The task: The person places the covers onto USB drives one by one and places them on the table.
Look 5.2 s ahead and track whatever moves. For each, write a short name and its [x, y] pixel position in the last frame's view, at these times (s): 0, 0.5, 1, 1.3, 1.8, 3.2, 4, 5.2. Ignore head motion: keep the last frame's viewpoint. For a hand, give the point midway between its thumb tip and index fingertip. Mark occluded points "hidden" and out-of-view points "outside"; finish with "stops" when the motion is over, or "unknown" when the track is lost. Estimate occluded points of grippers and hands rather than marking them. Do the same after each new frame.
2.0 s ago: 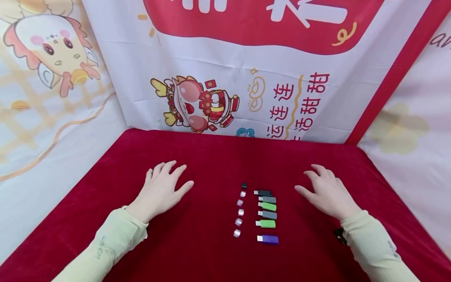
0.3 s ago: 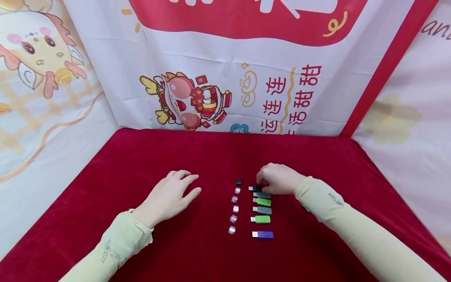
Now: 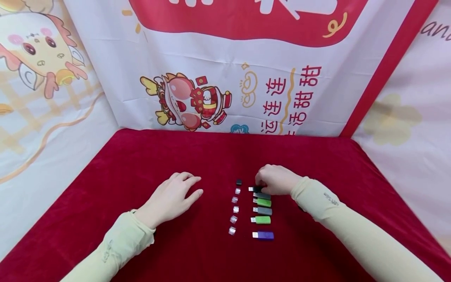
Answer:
black USB drive: [256, 189] [256, 188] [256, 189] [258, 186] [266, 180] [268, 181] [269, 178] [265, 172]
black USB cap: [239, 183] [239, 183] [239, 183] [239, 183] [239, 183] [239, 182] [238, 177] [238, 167]
left hand: [198, 186] [203, 187] [204, 188] [205, 187] [218, 183] [237, 185] [237, 181] [237, 172]
right hand: [255, 190] [258, 190] [258, 191] [258, 190] [263, 186] [266, 185] [267, 183] [263, 177]

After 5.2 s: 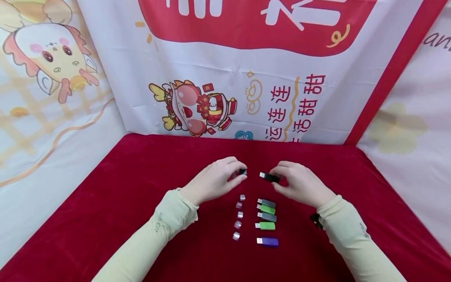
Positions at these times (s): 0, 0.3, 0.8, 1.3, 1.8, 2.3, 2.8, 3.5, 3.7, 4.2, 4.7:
black USB drive: [270, 177] [268, 177] [266, 178] [265, 180] [263, 182] [263, 183] [260, 181] stops
black USB cap: [243, 172] [245, 174] [247, 176] [248, 177] [249, 179] stops
left hand: [243, 176] [244, 178] [246, 180] [247, 181] stops
right hand: [267, 182] [266, 181] [264, 183] [262, 186] [260, 187] [259, 187] [256, 186] [256, 182] stops

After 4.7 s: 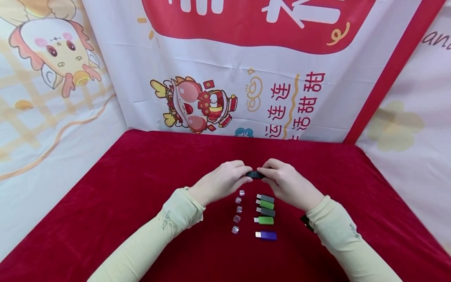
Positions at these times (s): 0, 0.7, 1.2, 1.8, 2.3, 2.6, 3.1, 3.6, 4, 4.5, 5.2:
black USB drive: [259, 175] [258, 175] [257, 179] [260, 181] [267, 184] [264, 187] stops
black USB cap: [251, 174] [251, 175] [250, 178] [253, 181] [260, 184] [257, 187] stops
left hand: [249, 178] [249, 179] [247, 184] [240, 185] [237, 187] [237, 187] [237, 189] stops
right hand: [255, 177] [255, 177] [254, 181] [258, 183] [265, 186] [263, 190] [263, 190] [268, 189] [266, 198] stops

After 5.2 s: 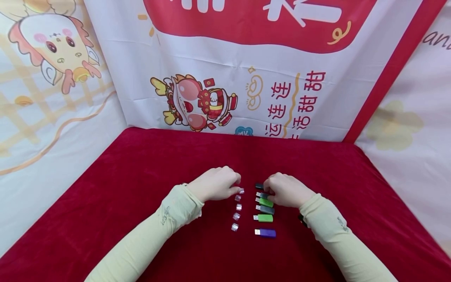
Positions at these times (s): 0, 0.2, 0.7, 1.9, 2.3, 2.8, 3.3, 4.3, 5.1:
gray USB drive: [264, 196] [264, 196] [264, 196] [266, 197] [267, 194] [274, 187] [274, 185] stops
right hand: [263, 198] [263, 198] [263, 198] [266, 202] [266, 200] [271, 193] [271, 191] stops

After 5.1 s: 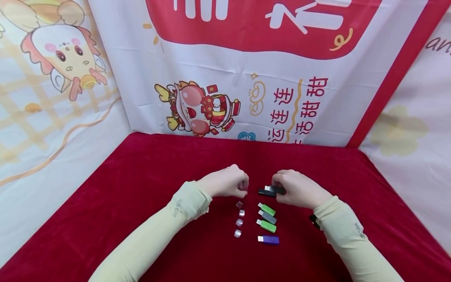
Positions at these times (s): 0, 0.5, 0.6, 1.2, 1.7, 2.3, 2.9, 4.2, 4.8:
gray USB drive: [275, 189] [269, 186] [268, 185] [265, 186] [263, 189] [262, 191] [262, 192] [264, 190] [264, 188]
clear USB cap: [242, 187] [240, 183] [241, 183] [243, 185] [245, 189] [247, 190] [250, 191] [253, 190] [254, 189]
left hand: [242, 193] [238, 188] [240, 189] [241, 191] [243, 193] [243, 194] [244, 195] [250, 193] [251, 192]
right hand: [271, 194] [265, 189] [264, 190] [260, 192] [257, 193] [255, 195] [255, 195] [259, 194] [262, 192]

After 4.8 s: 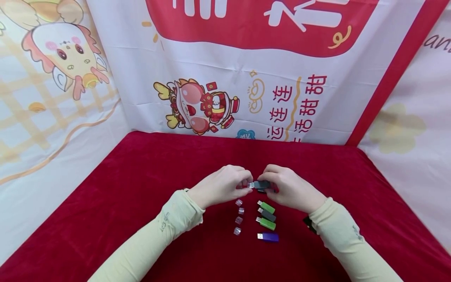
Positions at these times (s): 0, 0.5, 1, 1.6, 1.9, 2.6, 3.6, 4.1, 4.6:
left hand: [248, 188] [247, 186] [248, 185] [248, 183] [248, 183] [250, 184] [250, 181] [252, 181] [250, 183]

